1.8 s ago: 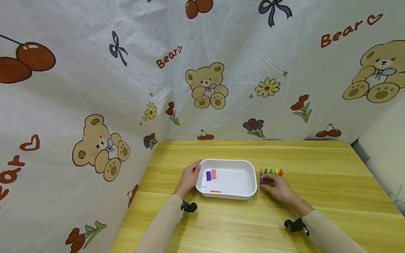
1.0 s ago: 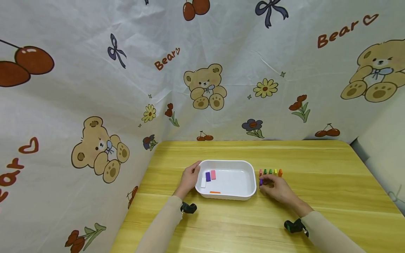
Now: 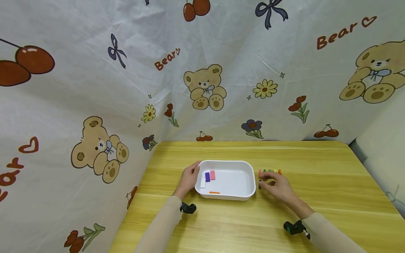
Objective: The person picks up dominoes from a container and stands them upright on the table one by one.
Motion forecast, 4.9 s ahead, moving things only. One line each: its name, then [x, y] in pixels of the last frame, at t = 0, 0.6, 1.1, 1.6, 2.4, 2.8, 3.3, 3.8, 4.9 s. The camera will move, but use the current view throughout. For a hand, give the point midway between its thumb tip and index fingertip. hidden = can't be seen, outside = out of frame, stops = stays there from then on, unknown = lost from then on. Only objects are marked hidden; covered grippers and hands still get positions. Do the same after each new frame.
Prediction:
right hand: [263, 181] [257, 182] [248, 181] [238, 181] [229, 181] [222, 183] [218, 186] [215, 189] [217, 192]

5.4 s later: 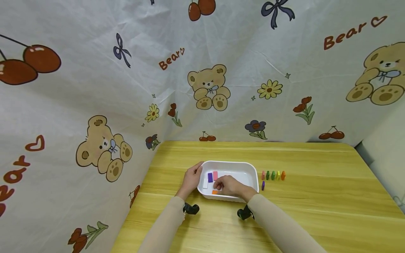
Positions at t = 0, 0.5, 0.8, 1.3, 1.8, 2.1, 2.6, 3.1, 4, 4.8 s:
orange domino: [215, 193] [215, 191] [215, 191] [216, 190] [216, 188] [216, 186] [217, 183] [217, 182] [222, 181] [228, 180]
right hand: [220, 192] [221, 192] [219, 193] [218, 192] [218, 190] [218, 189] [217, 186] [218, 185] [224, 184] [230, 184]

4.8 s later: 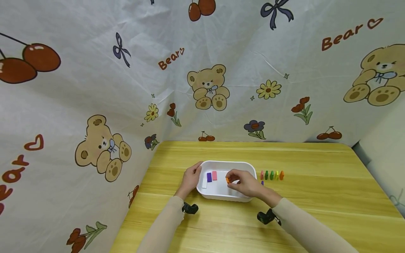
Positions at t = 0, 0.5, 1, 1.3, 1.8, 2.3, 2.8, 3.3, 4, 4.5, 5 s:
orange domino: [228, 180] [235, 179] [240, 177] [244, 176] [252, 174] [261, 174] [266, 176] [268, 177] [267, 180] [268, 183] [268, 184]
right hand: [230, 184] [235, 183] [241, 181] [246, 179] [254, 177] [263, 177] [268, 178] [269, 179] [269, 182] [270, 185] [270, 186]

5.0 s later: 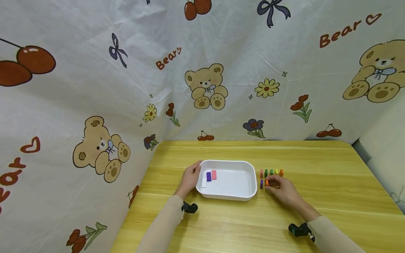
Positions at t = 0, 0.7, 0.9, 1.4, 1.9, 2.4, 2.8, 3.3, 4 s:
right hand: [269, 185] [269, 186] [269, 187] [268, 185] [270, 181] [265, 178] [258, 178] [249, 177] [239, 177]

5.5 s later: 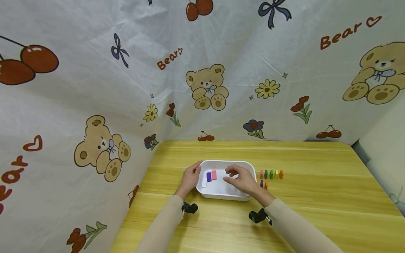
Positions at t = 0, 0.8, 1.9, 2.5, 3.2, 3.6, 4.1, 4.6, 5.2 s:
right hand: [227, 176] [224, 175] [218, 176] stops

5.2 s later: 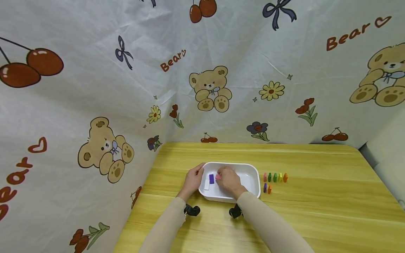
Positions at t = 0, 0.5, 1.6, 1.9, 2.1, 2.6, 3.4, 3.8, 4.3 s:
pink domino: [218, 177] [218, 178] [220, 177] [221, 176] [222, 174] [222, 173] [223, 173] [226, 174] [230, 173]
right hand: [220, 178] [219, 179] [222, 179] [223, 177] [223, 176] [224, 174] [225, 175] [227, 176] [231, 176]

